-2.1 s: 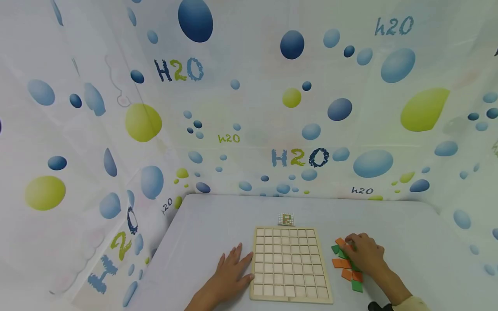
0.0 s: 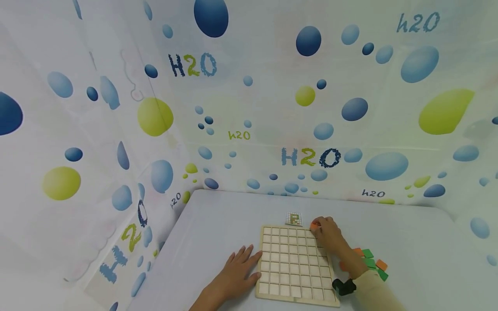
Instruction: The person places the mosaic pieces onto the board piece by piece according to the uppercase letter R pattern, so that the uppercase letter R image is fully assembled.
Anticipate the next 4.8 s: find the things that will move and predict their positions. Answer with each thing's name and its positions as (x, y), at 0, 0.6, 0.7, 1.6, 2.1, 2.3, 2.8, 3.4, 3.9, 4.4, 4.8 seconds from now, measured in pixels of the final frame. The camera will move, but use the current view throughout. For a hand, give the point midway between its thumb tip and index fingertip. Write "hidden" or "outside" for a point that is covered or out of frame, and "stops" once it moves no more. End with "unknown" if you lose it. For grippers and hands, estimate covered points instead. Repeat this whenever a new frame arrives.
orange square tile: (314, 227) (287, 236) (285, 237) stops
green square tile: (368, 253) (368, 253) (368, 253) (368, 253) (368, 253) (368, 253) (368, 253) (368, 249) (366, 244) (358, 237) (347, 234)
right hand: (308, 227) (281, 234) (278, 237) (278, 242) (308, 243) (334, 242) (365, 254) (359, 249) (359, 244) (351, 237) (340, 233)

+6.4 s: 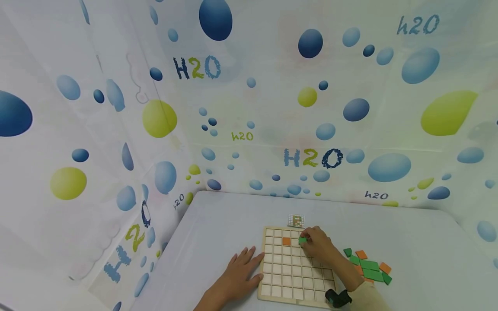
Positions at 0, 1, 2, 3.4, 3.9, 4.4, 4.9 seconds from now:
orange square tile: (385, 268) (385, 268) hidden (384, 263) (377, 252) (361, 245) (332, 238)
right hand: (295, 241) (289, 245) (364, 259) (375, 263) (369, 251) (352, 242) (324, 238)

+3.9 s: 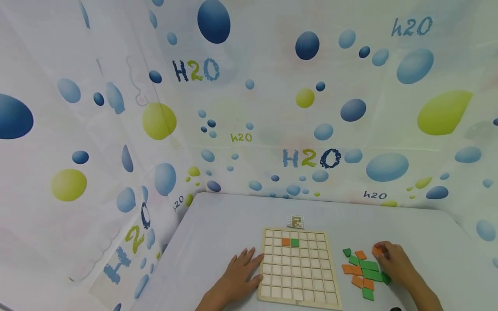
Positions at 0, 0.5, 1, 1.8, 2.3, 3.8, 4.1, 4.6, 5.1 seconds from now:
orange square tile: (377, 251) (360, 244) (331, 238) (307, 243) stops
green cut-corner tile: (347, 252) (347, 252) (347, 252) (347, 252) (347, 252) (341, 245) (337, 248) (338, 247) (334, 238)
right hand: (369, 250) (352, 242) (323, 238) (300, 245) (296, 246) (331, 247) (328, 249) (330, 249) (326, 239)

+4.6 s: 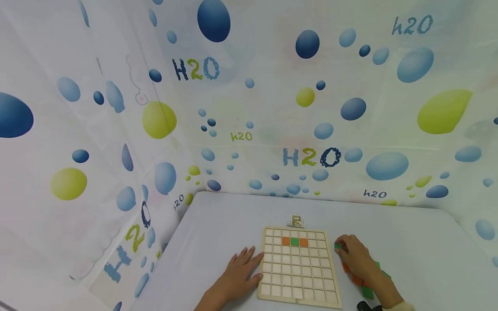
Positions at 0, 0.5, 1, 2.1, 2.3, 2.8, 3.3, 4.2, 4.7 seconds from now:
green cut-corner tile: (338, 246) (334, 237) (316, 240) (312, 242) stops
green square tile: (375, 265) (375, 265) (375, 265) (375, 265) (375, 265) (375, 263) (375, 262) (366, 241) (342, 236)
right hand: (330, 248) (326, 238) (308, 241) (305, 246) (308, 246) (356, 259) (367, 263) (359, 241) (335, 236)

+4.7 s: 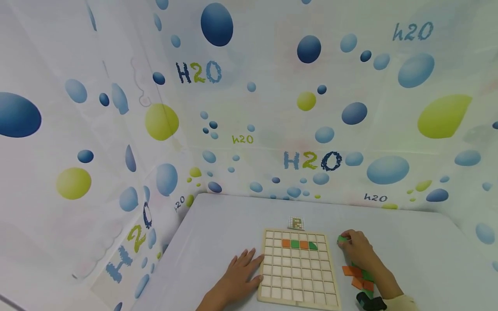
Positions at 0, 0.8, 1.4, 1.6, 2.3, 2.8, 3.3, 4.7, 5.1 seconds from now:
green square tile: (342, 239) (298, 245) (287, 251) stops
green square tile: (366, 266) (366, 266) (366, 266) (366, 266) (366, 266) (366, 264) (364, 260) (344, 243) (322, 249)
right hand: (335, 239) (289, 246) (279, 256) (280, 256) (306, 260) (357, 264) (355, 259) (336, 244) (312, 250)

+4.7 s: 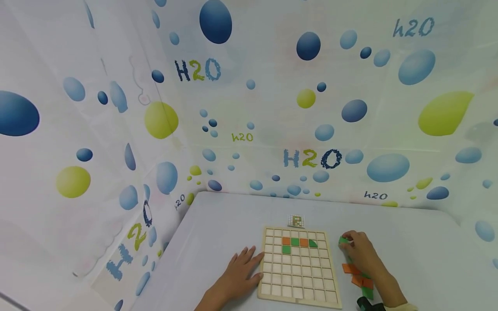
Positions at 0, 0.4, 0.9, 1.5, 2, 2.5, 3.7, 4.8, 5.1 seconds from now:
green square tile: (344, 241) (321, 247) (314, 250) stops
orange square tile: (356, 249) (356, 249) (356, 249) (356, 249) (356, 249) (352, 244) (340, 249) (307, 247) (298, 249)
right hand: (335, 241) (312, 248) (307, 254) (307, 255) (315, 253) (344, 244) (332, 250) (297, 252) (287, 254)

